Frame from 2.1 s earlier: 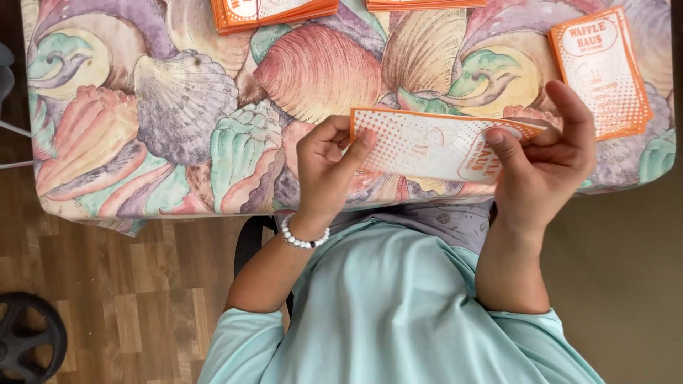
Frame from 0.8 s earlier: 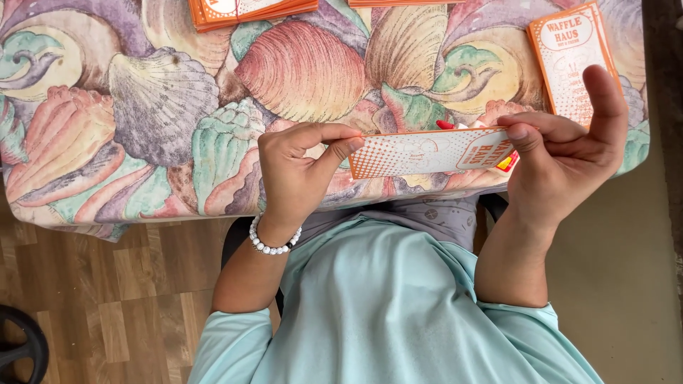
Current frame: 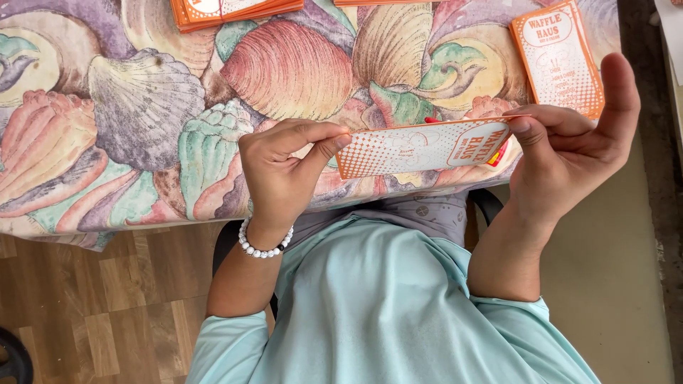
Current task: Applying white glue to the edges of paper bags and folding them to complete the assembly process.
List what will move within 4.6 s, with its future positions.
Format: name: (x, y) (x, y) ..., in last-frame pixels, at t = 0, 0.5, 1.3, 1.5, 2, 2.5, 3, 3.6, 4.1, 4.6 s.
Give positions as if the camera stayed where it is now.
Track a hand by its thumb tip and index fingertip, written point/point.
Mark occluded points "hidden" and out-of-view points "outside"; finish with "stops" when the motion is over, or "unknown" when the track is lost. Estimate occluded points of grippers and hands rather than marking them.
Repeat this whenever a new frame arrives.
orange and white paper bag: (424, 148) (420, 140) (411, 141) (416, 142) (540, 229) (616, 55) (577, 44) hidden hidden hidden
stack of orange and white paper bags: (557, 60) (557, 60) (557, 60) (557, 60) (557, 60) (557, 60) (570, 63) outside (592, 29) (599, 18)
left hand: (346, 132)/(342, 130) (350, 134)/(352, 130) (334, 133)/(330, 134) (339, 132)/(337, 133) (448, 153)/(446, 143) (559, 15)/(520, 42) (594, 47)/(553, 31) (582, 7)/outside (564, 35)/outside (544, 25)/(537, 25)
right hand: (517, 111)/(609, 69) (475, 142)/(524, 84) (512, 141)/(546, 65) (459, 120)/(517, 70) (542, 169)/(544, 131) (596, 80)/(631, 26) (573, 71)/(585, 42) (592, 15)/outside (556, 65)/(583, 29) (572, 57)/(599, 21)

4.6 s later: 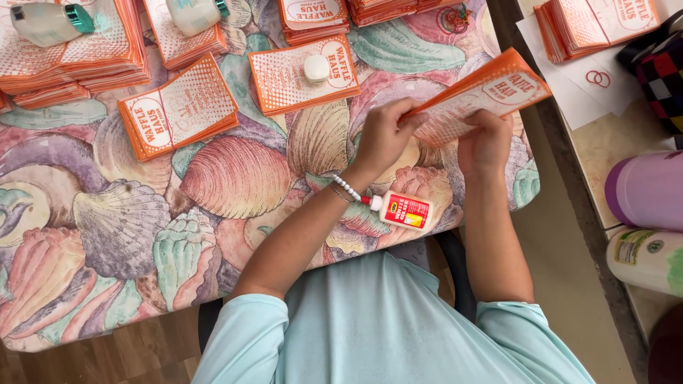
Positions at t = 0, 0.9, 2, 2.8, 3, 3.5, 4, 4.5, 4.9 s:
stack of orange and white paper bags: (477, 99) (415, 104) (418, 103) (417, 106) (416, 107) (418, 110) (415, 101) (414, 100) (396, 108)
left hand: (428, 118)/(424, 117) (366, 105)/(373, 129) (351, 99)/(375, 93) (384, 117)/(375, 100) (378, 118)/(371, 101) (374, 114)/(369, 111) (395, 115)/(376, 78) (380, 103)/(381, 100) (380, 103)/(378, 105)
right hand: (470, 123)/(485, 93) (425, 97)/(432, 99) (448, 102)/(456, 76) (447, 100)/(458, 95) (446, 99)/(458, 95) (447, 105)/(458, 99) (437, 106)/(458, 58) (438, 93)/(472, 51) (403, 94)/(407, 96)

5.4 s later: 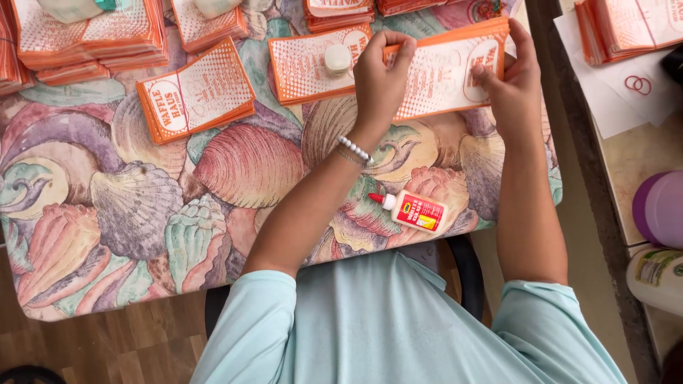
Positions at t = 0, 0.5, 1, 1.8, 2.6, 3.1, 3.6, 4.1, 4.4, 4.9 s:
stack of orange and white paper bags: (448, 73) (445, 52) stops
small white jar: (337, 59) (337, 59) (336, 59) (356, 113) (356, 113) (356, 113) (356, 113) (356, 113) (356, 113) (367, 62)
small bunch of orange and white paper bags: hidden hidden (312, 67) (325, 65) (289, 93) (252, 119) (264, 171) (271, 182) (296, 185) (317, 180)
left hand: (413, 41)/(411, 45) (319, 56)/(308, 23) (282, 57)/(285, 41) (290, 71)/(280, 53) (259, 106)/(235, 109) (228, 131)/(203, 124) (226, 183)/(215, 170) (228, 175)/(220, 151) (260, 186)/(251, 166) (283, 173)/(264, 131)
right hand: (474, 66)/(508, 22) (493, 6)/outside (321, 75)/(329, 32) (332, 137)/(344, 104) (357, 52)/(360, 42) (329, 97)/(329, 83) (334, 82)/(343, 85) (311, 159)/(314, 165) (344, 153)/(345, 134) (356, 79)/(362, 52)

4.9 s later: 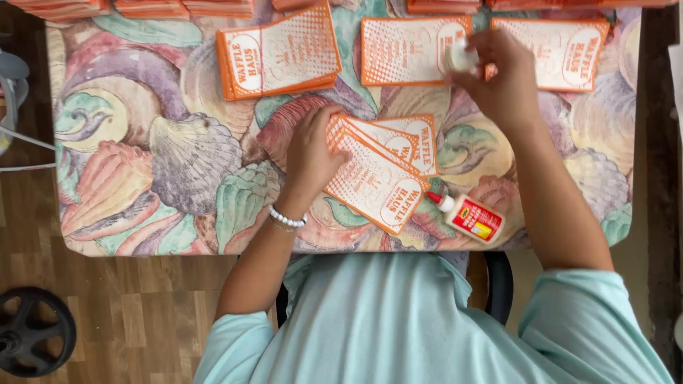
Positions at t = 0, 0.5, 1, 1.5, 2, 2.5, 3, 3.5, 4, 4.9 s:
white glue bottle with red tip: (472, 218) (463, 214) (530, 172) (530, 172) (530, 172) (530, 172) (552, 112) (539, 142) stops
small bunch of orange and white paper bags: (379, 171) (371, 169) (372, 182) (394, 181) (389, 171) (385, 191) (386, 186) (411, 169) (398, 166) (402, 168)
left hand: (348, 158)/(340, 110) (338, 150)/(346, 119) (326, 182)/(323, 167) (331, 191)/(334, 182) (338, 191)/(337, 199) (355, 194)/(347, 185) (367, 196)/(357, 195) (368, 197)/(370, 202) (366, 205)/(351, 175) (369, 202)/(352, 178)
right hand: (449, 74)/(468, 46) (446, 225)/(454, 185) (450, 224)/(511, 140) (415, 190)/(484, 150) (420, 191)/(424, 156) (448, 200)/(493, 158) (533, 125)/(561, 120) (412, 221)/(453, 171) (401, 179)/(415, 153) (399, 183)/(403, 171)

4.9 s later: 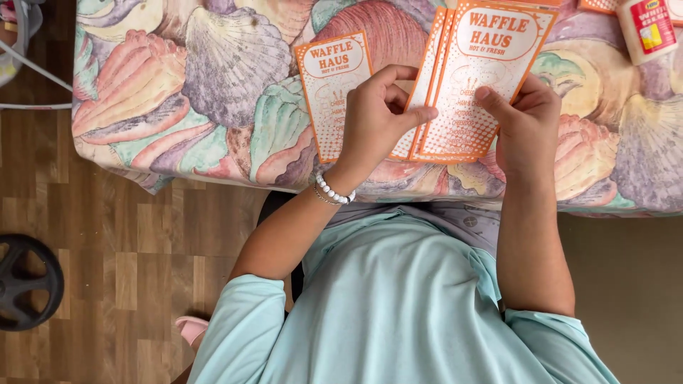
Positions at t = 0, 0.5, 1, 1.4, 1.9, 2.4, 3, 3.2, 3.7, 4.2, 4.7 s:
small bunch of orange and white paper bags: (478, 80) (469, 90) (476, 96) (534, 98) (527, 98) (537, 94) hidden hidden hidden hidden hidden
Waffle Haus paper bag: (333, 94) (349, 99) stops
Waffle Haus paper bag: hidden (419, 99) (413, 103) (434, 99) (431, 94) (431, 94) (431, 94) (431, 94) (428, 101) (418, 106) (418, 106)
Waffle Haus paper bag: hidden hidden hidden hidden hidden hidden (569, 108) (572, 116) (583, 118) (618, 107) outside
Waffle Haus paper bag: hidden hidden hidden hidden hidden hidden (626, 93) (624, 97) (660, 128) (675, 119) (675, 119)
left hand: (438, 112)/(422, 81) (383, 132)/(374, 80) (409, 149)/(424, 99) (449, 156)/(465, 117) (469, 172)/(488, 119) (467, 172)/(488, 128) (469, 170)/(485, 130) (473, 168)/(483, 130) (492, 179)/(516, 146) (490, 165)/(514, 149) (518, 172)/(532, 150)
right hand: (478, 90)/(484, 78) (488, 86)/(488, 81) (496, 94)/(504, 99) (551, 99)/(570, 114) (552, 94)/(583, 127) (535, 95)/(576, 115) (621, 98)/(639, 92) (619, 103)/(641, 91) (680, 125)/outside (560, 174)/(592, 126) (589, 145)/(625, 110)

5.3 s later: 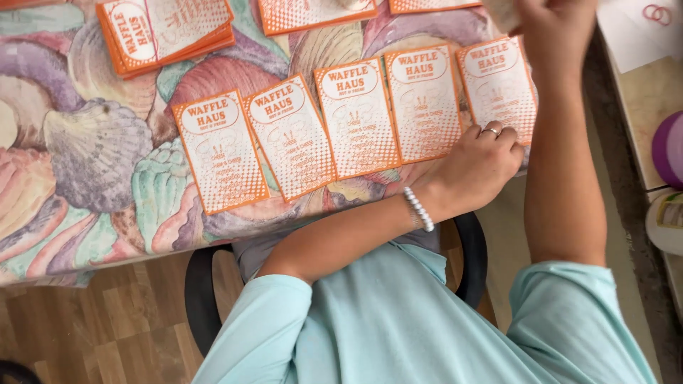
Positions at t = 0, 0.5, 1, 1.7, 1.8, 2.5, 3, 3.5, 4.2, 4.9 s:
white glue bottle with red tip: (504, 14) (659, 78) (622, 106) (573, 86) (587, 86) (477, 137) (462, 136) (476, 136) (522, 132) (565, 129)
Waffle Haus paper bag: (498, 90) (495, 83) (502, 86) (468, 93) (467, 94) (450, 92) (447, 94) (450, 98) (454, 111) (459, 117)
left hand: (511, 157)/(508, 156) (524, 130)/(519, 148) (510, 103)/(511, 78) (422, 188)/(422, 137) (419, 192)/(418, 137) (405, 206)/(409, 158) (400, 209)/(411, 160) (399, 211)/(413, 160) (397, 207)/(411, 160) (395, 207)/(411, 162)
right hand: outside (665, 94)/(665, 66) (664, 116)/(620, 91) (605, 82)/(575, 75) (596, 75)/(589, 77) (461, 135)/(484, 133) (447, 133)/(472, 131) (465, 132)/(487, 129) (514, 127)/(533, 128) (564, 117)/(563, 134)

